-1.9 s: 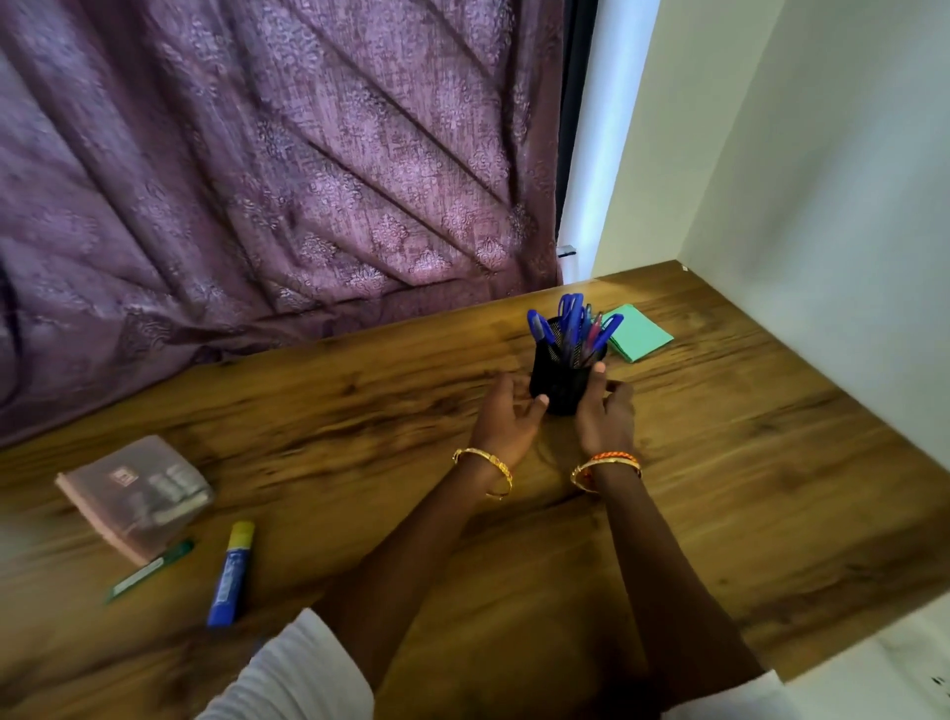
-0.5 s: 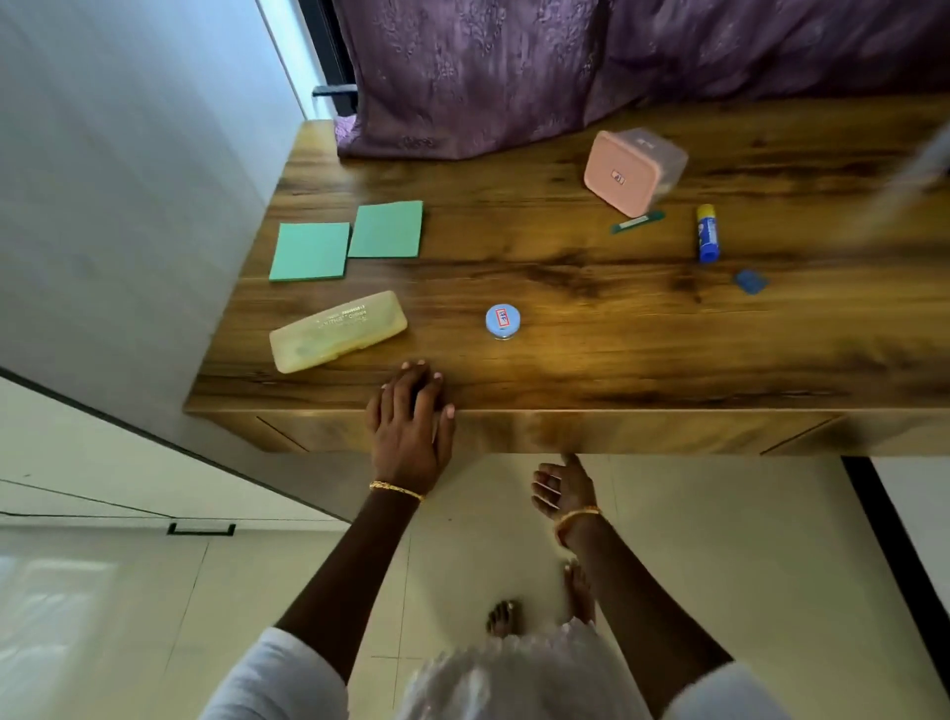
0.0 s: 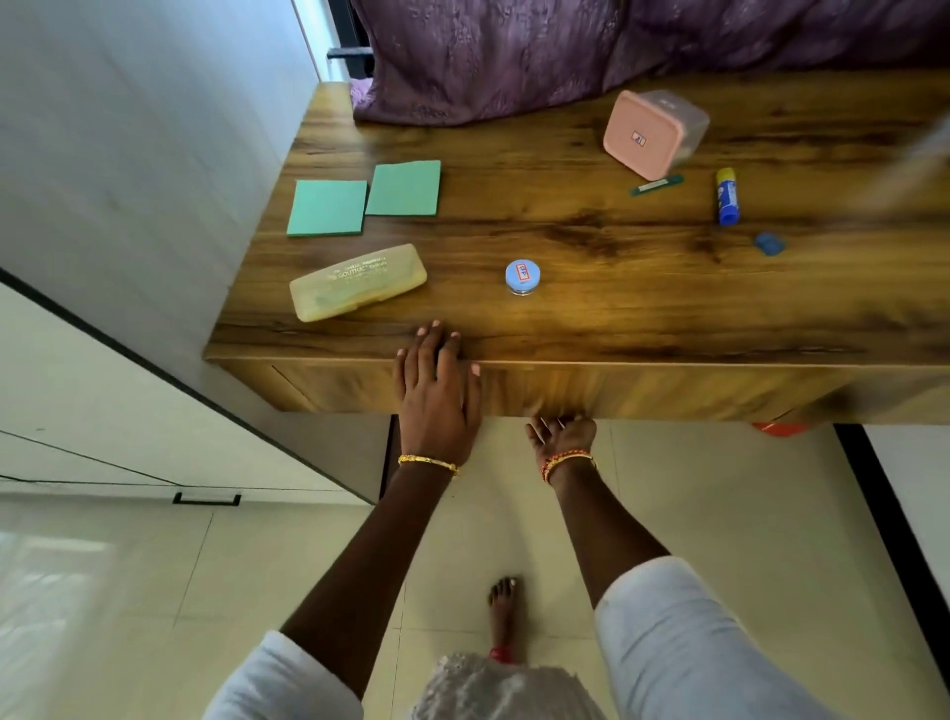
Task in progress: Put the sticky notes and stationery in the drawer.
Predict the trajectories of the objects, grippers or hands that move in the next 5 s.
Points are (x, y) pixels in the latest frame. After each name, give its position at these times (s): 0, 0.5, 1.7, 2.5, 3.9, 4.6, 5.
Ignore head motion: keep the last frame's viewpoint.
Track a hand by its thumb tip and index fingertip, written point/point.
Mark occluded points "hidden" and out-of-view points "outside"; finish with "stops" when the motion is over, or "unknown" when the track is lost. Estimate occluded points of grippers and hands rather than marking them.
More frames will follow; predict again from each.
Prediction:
wooden desk drawer: (557, 390) (566, 474) (561, 526) (578, 515) stops
green sticky note pad: (327, 208) (327, 208) (327, 208) (327, 208) (324, 186) (361, 555) (356, 571)
green sticky note pad: (404, 189) (404, 189) (404, 189) (404, 189) (403, 118) (486, 557) (455, 581)
translucent yellow case: (358, 282) (358, 282) (358, 282) (348, 279) (456, 233) stops
left hand: (473, 364)/(454, 337) (515, 525)/(464, 519) (526, 713)/(458, 655) (320, 211)/(296, 201) (320, 189)/(283, 175) (329, 569)/(299, 535) (413, 604)/(393, 512)
right hand: (577, 408)/(556, 403) (620, 562)/(641, 567) (582, 617)/(585, 653) (360, 295)/(369, 232) (406, 112)/(421, 93) (492, 529)/(492, 512) (461, 618)/(484, 531)

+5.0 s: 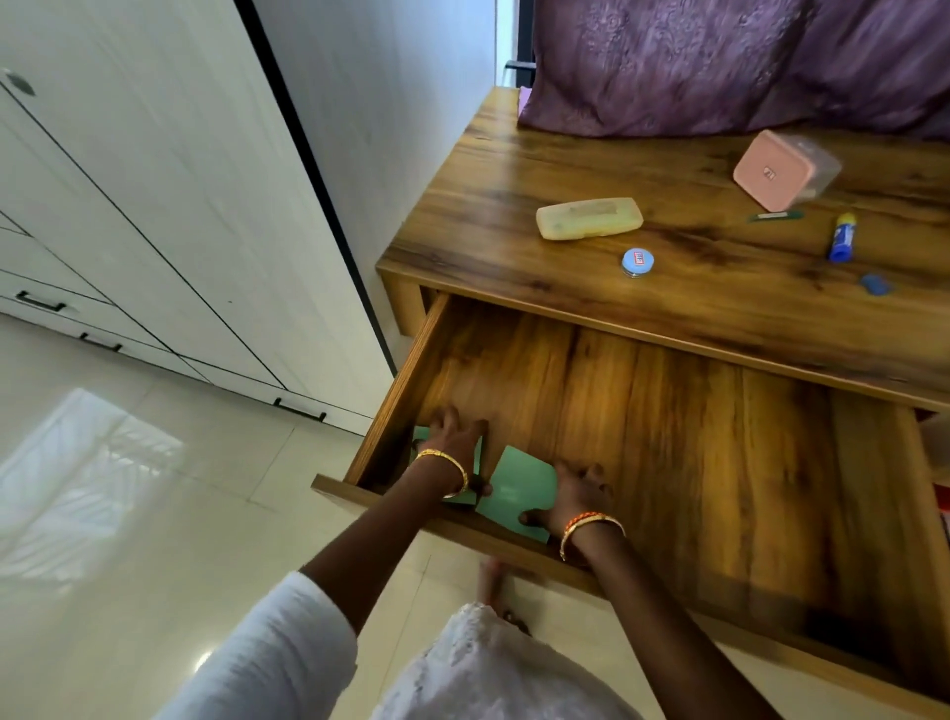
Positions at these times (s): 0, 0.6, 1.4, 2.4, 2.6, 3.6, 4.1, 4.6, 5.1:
green sticky note pad: (442, 460) (422, 475) (424, 464) (429, 469) stops
green sticky note pad: (518, 493) (486, 486) (504, 491) stops
translucent yellow case: (589, 218) (589, 218) (589, 218) (601, 216) (586, 251) (474, 426) (474, 429) (467, 419) (455, 422)
small round blue container: (638, 261) (638, 261) (638, 261) (636, 263) (646, 286) (534, 437) (531, 443) stops
left hand: (486, 491)/(483, 423) (450, 469)/(462, 433) (479, 470)/(468, 399) (591, 241)/(582, 188) (569, 268)/(574, 223) (444, 424)/(470, 385) (474, 441)/(493, 399) (467, 447)/(505, 389) (640, 347)/(648, 351)
right hand: (521, 515)/(551, 460) (510, 510)/(531, 446) (542, 489)/(567, 467) (618, 263)/(639, 244) (622, 289)/(638, 270) (530, 452)/(536, 424) (536, 448)/(540, 433) (560, 446)/(559, 434) (711, 372)/(696, 369)

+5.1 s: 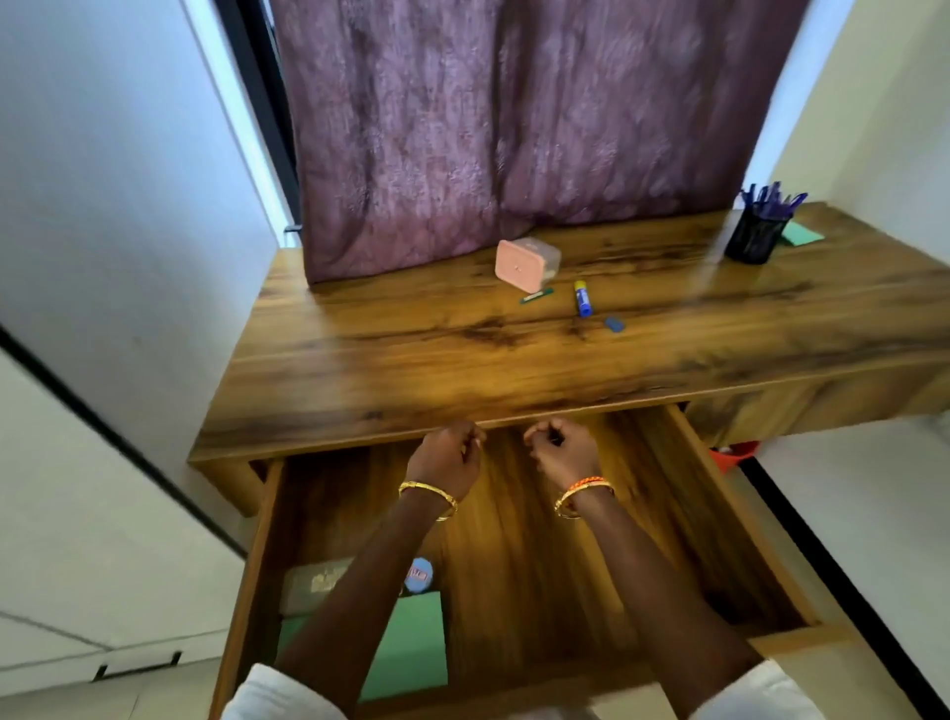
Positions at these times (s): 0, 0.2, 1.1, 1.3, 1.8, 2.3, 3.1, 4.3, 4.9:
blue glue stick with yellow cap: (582, 298) (582, 298) (582, 298) (583, 291) (552, 394) (447, 543) (393, 555) (327, 572) (327, 572)
small blue eraser: (615, 324) (615, 324) (618, 322) (621, 325) (642, 378) (533, 541) (532, 583) (464, 674) (457, 669)
left hand: (473, 440)/(481, 440) (505, 393)/(513, 394) (600, 305)/(573, 302) (611, 289)/(575, 294) (556, 416)/(545, 413) (459, 583)/(450, 578) (372, 573)/(368, 555) (443, 674)/(429, 664) (435, 666)/(420, 656)
right hand: (535, 438)/(521, 442) (602, 368)/(602, 374) (619, 323)/(626, 314) (620, 328)/(628, 319) (640, 383)/(646, 383) (532, 556)/(538, 546) (529, 592)/(534, 573) (472, 679)/(457, 650) (461, 678)/(455, 635)

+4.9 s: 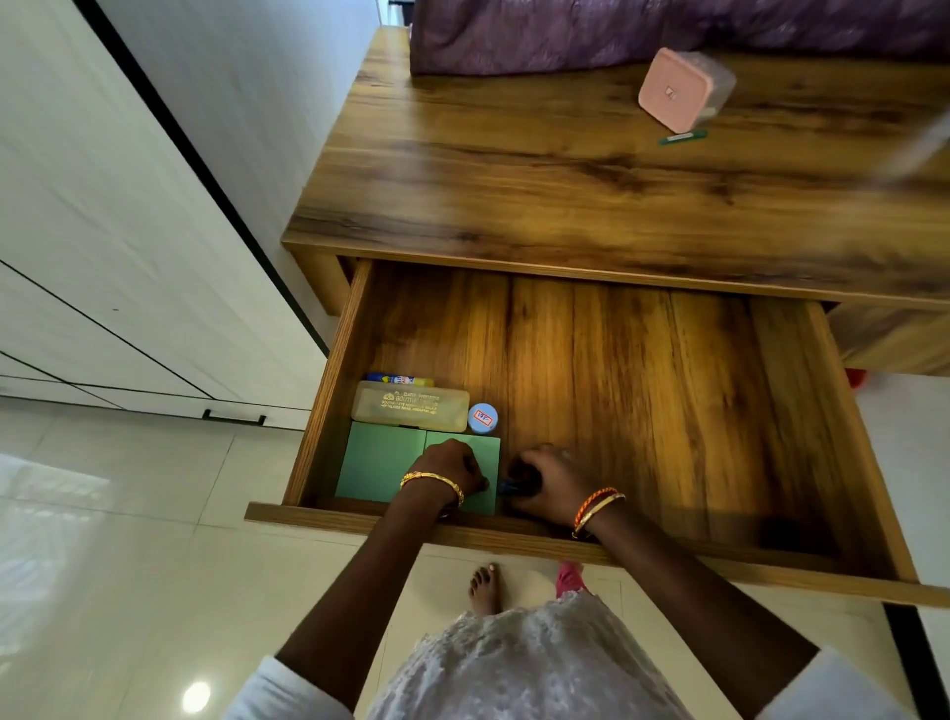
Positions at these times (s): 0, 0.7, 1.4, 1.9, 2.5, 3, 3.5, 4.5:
small blue eraser: (508, 487) (451, 380) stops
clear box with pink lid: (684, 89) (684, 89) (684, 89) (684, 89) (683, 67) (688, 97) (603, 423) (553, 483)
thin green pencil lead case: (683, 137) (683, 137) (683, 137) (683, 137) (715, 144) (743, 151) (768, 273) (565, 427)
left hand: (487, 479)/(473, 469) (433, 409)/(401, 384) (430, 402)/(404, 372) (683, 200)/(677, 195) (737, 67)/(693, 31) (716, 136)/(673, 31) (593, 508)/(625, 400) (565, 486)/(553, 431)
right hand: (509, 494)/(509, 461) (464, 379)/(458, 374) (508, 352)/(498, 355) (767, 156)/(758, 151) (697, 137)/(693, 126) (750, 165)/(744, 165) (786, 304)/(765, 300) (583, 429)/(576, 420)

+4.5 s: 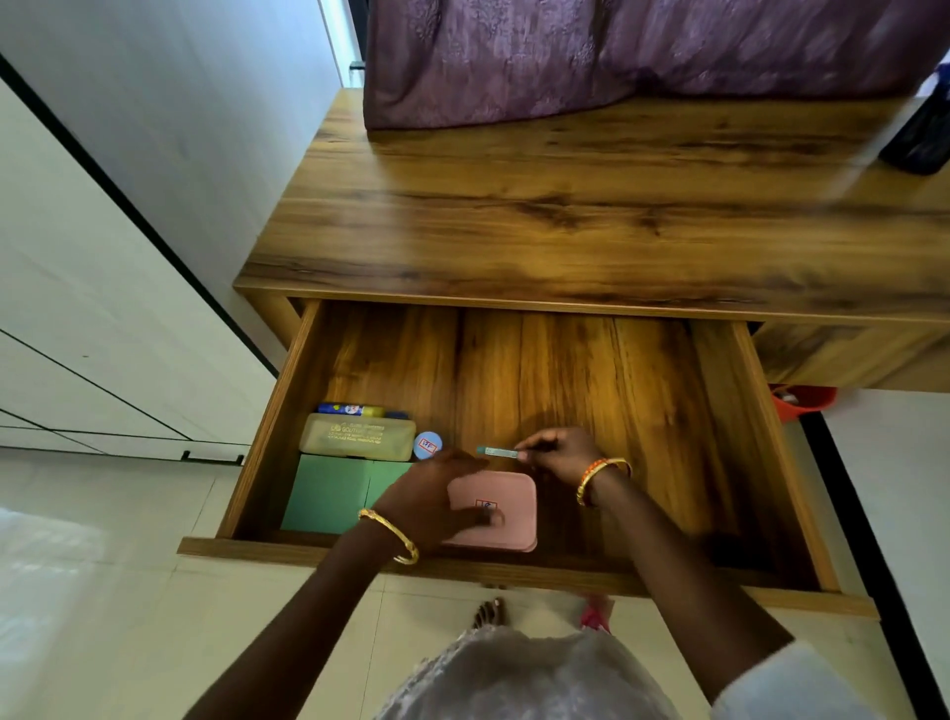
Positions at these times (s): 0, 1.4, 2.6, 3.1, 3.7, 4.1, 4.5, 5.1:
green sticky note pad: outside outside outside outside outside outside outside (628, 457)
thin green pencil lead case: (502, 453) (479, 453) stops
left hand: (492, 511)/(486, 457) (458, 430)/(453, 435) outside outside outside outside outside/(919, 304) (584, 439)/(594, 445)
right hand: (521, 455)/(516, 446) (555, 413)/(559, 413) outside outside outside outside outside (657, 457)/(642, 423)

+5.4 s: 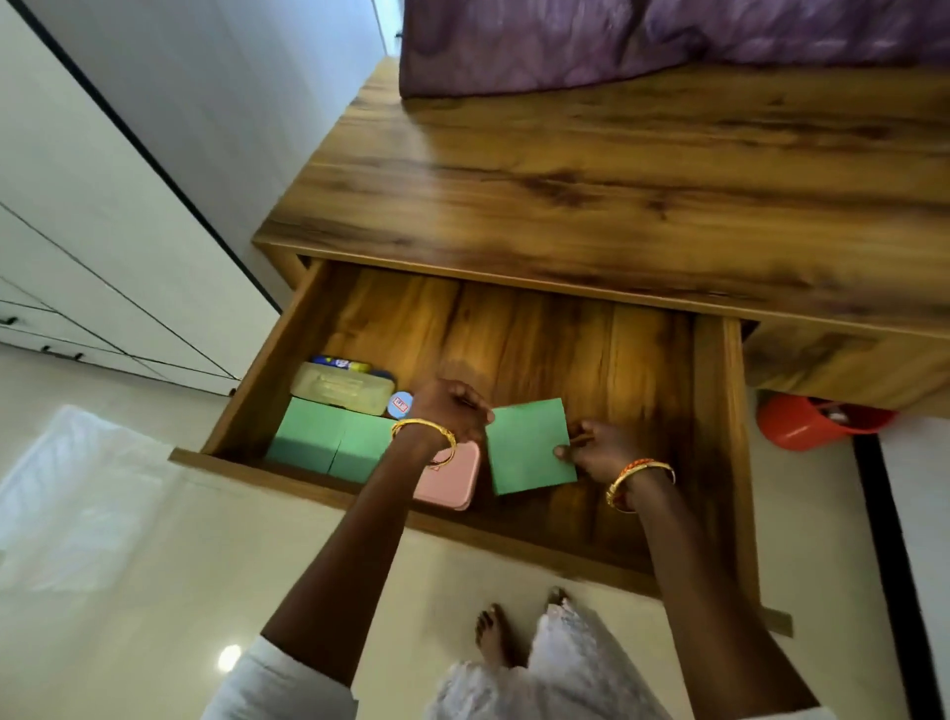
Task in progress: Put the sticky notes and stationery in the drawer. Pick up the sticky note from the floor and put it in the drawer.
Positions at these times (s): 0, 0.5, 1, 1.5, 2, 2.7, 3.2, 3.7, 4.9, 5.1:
wooden desk drawer: (497, 416) (497, 416) (497, 416) (461, 428) (471, 421) (491, 341) (495, 308) (483, 313) (483, 313) hidden
green sticky note pad: (530, 445) (512, 489) (510, 487) (501, 480) (501, 480) (501, 480) hidden hidden hidden hidden
left hand: (491, 419)/(487, 417) (494, 444)/(487, 415) (486, 412)/(480, 399) (400, 474)/(406, 461) (396, 481)/(402, 461) (470, 368)/(438, 296) (478, 320)/(469, 269) (478, 319)/(469, 268) (800, 683)/(837, 624) outside
right hand: (557, 452)/(559, 437) (534, 506)/(546, 491) (533, 494)/(567, 487) (448, 499)/(469, 498) (465, 526)/(492, 503) (503, 373)/(535, 336) (530, 289)/(558, 267) (528, 274)/(558, 268) outside outside

